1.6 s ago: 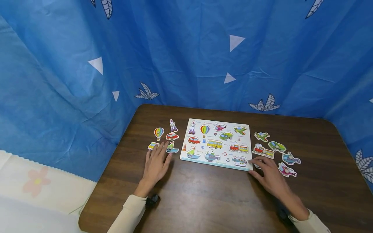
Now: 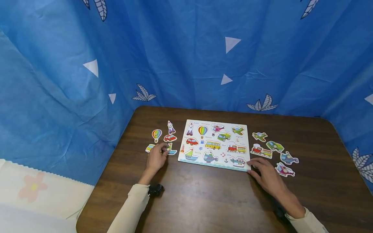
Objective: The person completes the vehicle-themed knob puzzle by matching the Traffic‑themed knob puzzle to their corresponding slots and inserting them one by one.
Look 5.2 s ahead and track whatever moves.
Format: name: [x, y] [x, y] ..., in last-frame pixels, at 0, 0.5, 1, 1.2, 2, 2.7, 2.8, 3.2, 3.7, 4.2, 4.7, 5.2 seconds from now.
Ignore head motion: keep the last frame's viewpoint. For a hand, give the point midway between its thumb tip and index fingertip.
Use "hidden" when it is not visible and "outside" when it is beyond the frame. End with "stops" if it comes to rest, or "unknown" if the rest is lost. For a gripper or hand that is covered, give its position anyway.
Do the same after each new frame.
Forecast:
sailboat puzzle piece: [170, 150] [170, 150] [174, 149] [179, 150] [191, 154] stops
left hand: [168, 150] [168, 151] [171, 149] [176, 150] [189, 154] [190, 156] [190, 156] [190, 156] [169, 146] [154, 149] stops

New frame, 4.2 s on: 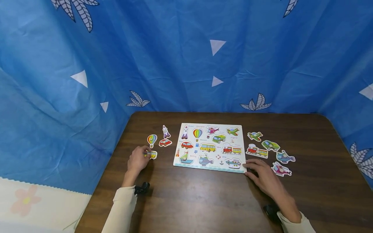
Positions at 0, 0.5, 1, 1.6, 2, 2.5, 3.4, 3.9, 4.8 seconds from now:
yellow bus puzzle piece: [150, 155] [150, 155] [149, 154] [153, 145] [161, 142] [171, 141] [192, 143] [205, 145] [209, 148]
left hand: [148, 155] [148, 156] [147, 156] [150, 146] [159, 142] [170, 142] [191, 144] [204, 146] [208, 148]

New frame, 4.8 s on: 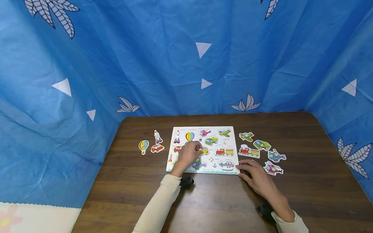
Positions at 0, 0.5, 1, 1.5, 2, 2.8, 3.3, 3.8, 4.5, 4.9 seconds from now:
left hand: [201, 151] [200, 151] [201, 151] [201, 151] [197, 149] [177, 144] [159, 148] [155, 149] stops

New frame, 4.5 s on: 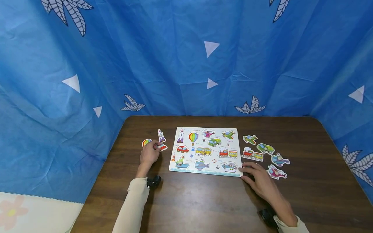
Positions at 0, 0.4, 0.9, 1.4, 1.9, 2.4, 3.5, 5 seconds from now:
red car puzzle piece: [161, 148] [161, 148] [161, 148] [162, 147] [166, 146] [172, 145] [183, 149] [182, 149]
left hand: [159, 148] [158, 148] [158, 148] [159, 147] [163, 146] [170, 145] [181, 148] [164, 139]

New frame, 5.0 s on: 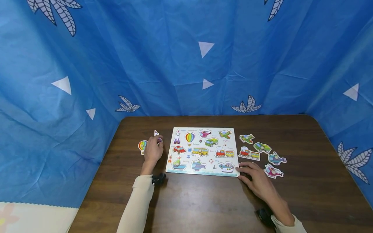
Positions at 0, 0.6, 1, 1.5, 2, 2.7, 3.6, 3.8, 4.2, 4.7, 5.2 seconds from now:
rocket puzzle piece: [158, 137] [158, 137] [157, 137] [157, 137] [158, 138] [161, 136] [174, 135] stops
left hand: [160, 141] [157, 139] [154, 136] [155, 136] [155, 138] [159, 136] [173, 135] [174, 135] stops

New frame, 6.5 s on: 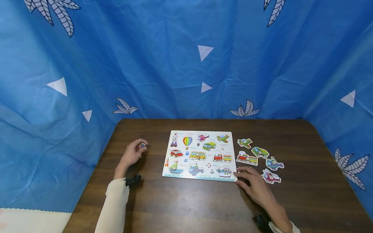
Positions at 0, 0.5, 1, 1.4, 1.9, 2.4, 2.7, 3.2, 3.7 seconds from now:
rainbow hot-air balloon puzzle piece: [142, 146] [140, 149] [140, 149] [140, 149] [144, 147] [158, 141] [168, 139] [180, 140] [184, 141]
left hand: [145, 147] [136, 151] [136, 149] [137, 150] [140, 148] [155, 142] [166, 140] [179, 141] [183, 141]

